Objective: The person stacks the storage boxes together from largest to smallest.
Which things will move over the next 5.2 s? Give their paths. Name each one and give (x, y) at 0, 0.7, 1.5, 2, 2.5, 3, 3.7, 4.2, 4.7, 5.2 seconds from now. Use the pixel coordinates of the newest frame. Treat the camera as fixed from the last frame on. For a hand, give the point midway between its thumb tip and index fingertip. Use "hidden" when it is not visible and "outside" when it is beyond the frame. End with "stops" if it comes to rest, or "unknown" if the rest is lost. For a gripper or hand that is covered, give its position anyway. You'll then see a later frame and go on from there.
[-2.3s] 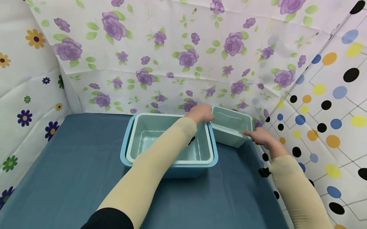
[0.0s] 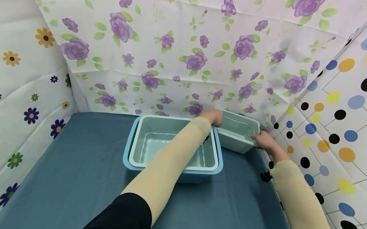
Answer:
small mint green storage box: (237, 131) (237, 131) (237, 131) (238, 131) (239, 129) (240, 128) (241, 125) (242, 124) (242, 122) (243, 121)
left hand: (215, 122) (214, 121) (214, 122) (215, 122) (216, 120) (217, 118) (217, 116) (217, 115) stops
right hand: (248, 135) (247, 134) (249, 133) (249, 133) (250, 132) (251, 131) (254, 128) (256, 127) stops

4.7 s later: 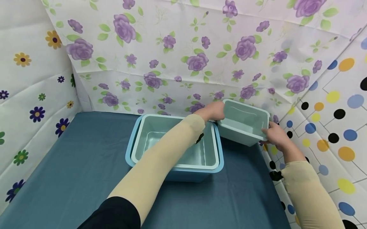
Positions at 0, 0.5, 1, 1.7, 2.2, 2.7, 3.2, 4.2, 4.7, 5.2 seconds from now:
small mint green storage box: (244, 122) (244, 121) (245, 118) (245, 115) (245, 113) (243, 111) (242, 109) (238, 106) (235, 104) (232, 102)
left hand: (217, 114) (217, 113) (217, 111) (217, 110) (216, 108) (216, 107) (214, 105) (207, 101) (204, 99) (201, 98)
right hand: (257, 125) (258, 124) (259, 122) (260, 120) (260, 116) (259, 113) (258, 111) (256, 108) (253, 106) (250, 104)

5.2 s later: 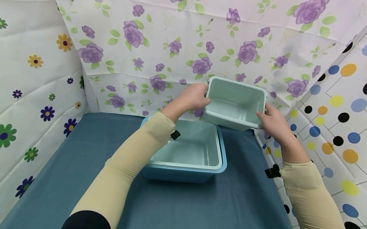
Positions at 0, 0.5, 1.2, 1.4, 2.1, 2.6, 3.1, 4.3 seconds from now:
small mint green storage box: (235, 104) (230, 104) (222, 106) (219, 106) (211, 107) (207, 107) (204, 108) (194, 116)
left hand: (205, 99) (199, 100) (194, 102) (192, 101) (185, 102) (181, 103) (177, 103) (167, 111)
right hand: (253, 106) (249, 105) (243, 105) (240, 106) (232, 106) (229, 105) (226, 106) (219, 112)

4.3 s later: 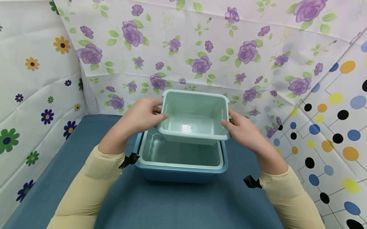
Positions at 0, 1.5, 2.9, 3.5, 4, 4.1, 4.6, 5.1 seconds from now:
small mint green storage box: (194, 116) (189, 127) (187, 133) (186, 135) (185, 136) stops
left hand: (167, 112) (160, 121) (159, 127) (159, 131) (154, 136) (154, 136) (153, 138) (154, 139)
right hand: (219, 112) (212, 122) (210, 128) (209, 130) (208, 132) (208, 132) (207, 134) (205, 136)

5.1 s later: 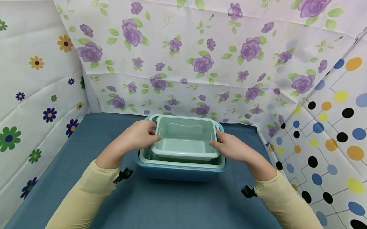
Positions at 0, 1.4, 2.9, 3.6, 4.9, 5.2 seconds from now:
right hand: (207, 135) (207, 144) (209, 144) (208, 146) (206, 144) (206, 144)

